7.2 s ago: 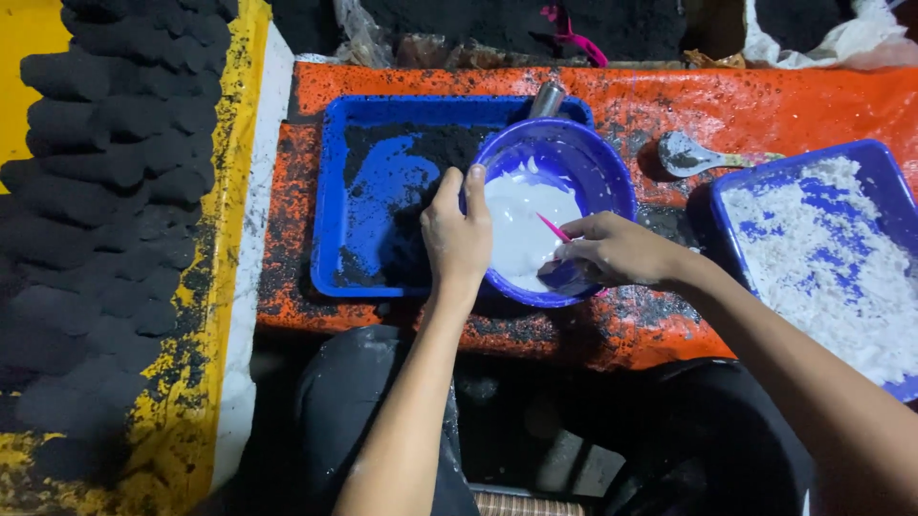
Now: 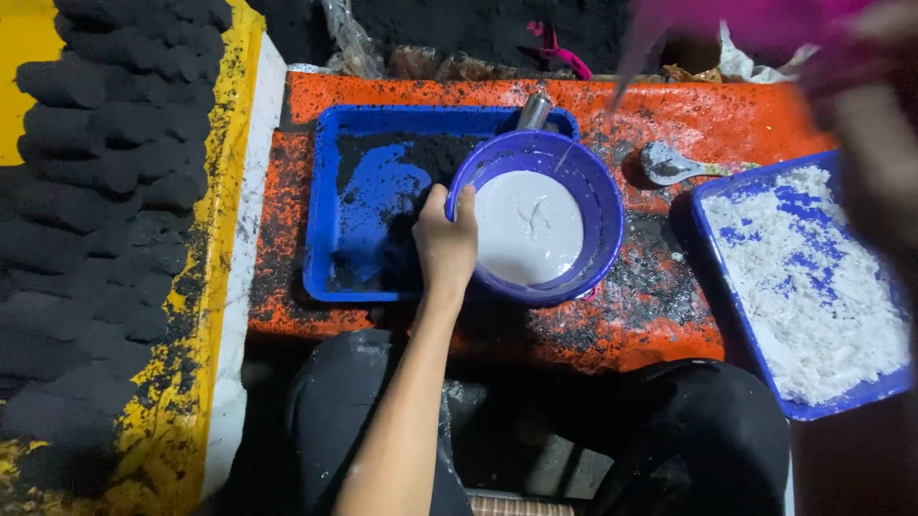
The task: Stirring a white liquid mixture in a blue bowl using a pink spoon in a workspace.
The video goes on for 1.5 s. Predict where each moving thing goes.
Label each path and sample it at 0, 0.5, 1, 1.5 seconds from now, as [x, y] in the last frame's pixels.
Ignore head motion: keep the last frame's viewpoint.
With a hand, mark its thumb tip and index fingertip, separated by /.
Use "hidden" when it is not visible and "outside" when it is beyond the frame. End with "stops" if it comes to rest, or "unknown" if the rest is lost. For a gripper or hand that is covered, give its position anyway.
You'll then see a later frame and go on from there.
pink plastic spoon: [746, 29] [565, 184] [558, 184] [536, 197]
left hand: [466, 187]/[456, 218] [468, 188]/[466, 214] [465, 184]/[448, 190] [463, 187]/[446, 190]
right hand: [765, 99]/[766, 105] [601, 228]/[593, 190] [585, 219]/[576, 223] [559, 226]/[553, 227]

